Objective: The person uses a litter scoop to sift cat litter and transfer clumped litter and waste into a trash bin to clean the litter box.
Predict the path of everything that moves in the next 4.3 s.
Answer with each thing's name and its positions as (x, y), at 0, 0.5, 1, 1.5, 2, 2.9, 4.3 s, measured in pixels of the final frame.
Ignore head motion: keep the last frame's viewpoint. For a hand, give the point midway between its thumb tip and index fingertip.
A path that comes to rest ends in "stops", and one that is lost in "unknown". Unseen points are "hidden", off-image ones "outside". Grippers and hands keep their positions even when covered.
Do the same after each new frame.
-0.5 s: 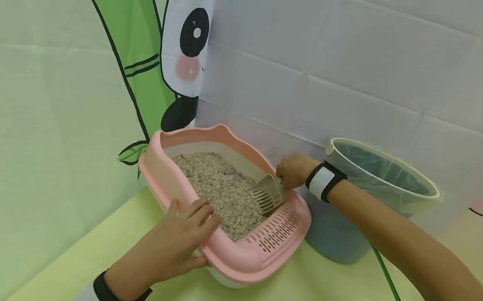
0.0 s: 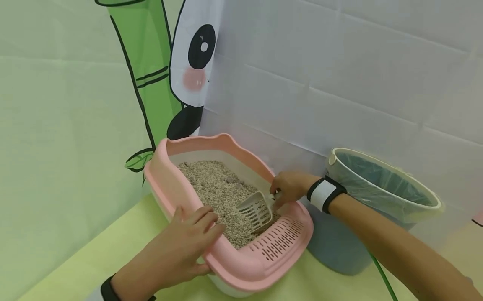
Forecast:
white slotted litter scoop: (257, 210) (237, 222) (233, 202) (243, 185) (249, 156) (242, 172) (255, 187)
right hand: (270, 205) (250, 217) (244, 211) (254, 201) (253, 181) (258, 187) (274, 200)

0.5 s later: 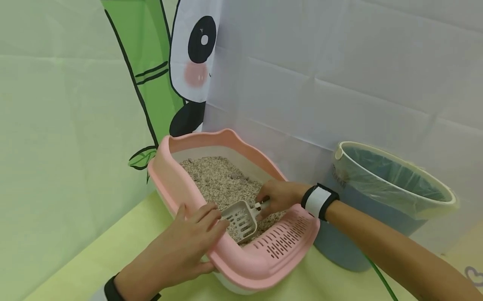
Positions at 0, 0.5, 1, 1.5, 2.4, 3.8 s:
white slotted litter scoop: (241, 219) (237, 199) (248, 181) (252, 152) (246, 168) (260, 183)
right hand: (255, 213) (249, 207) (259, 197) (257, 177) (263, 183) (279, 195)

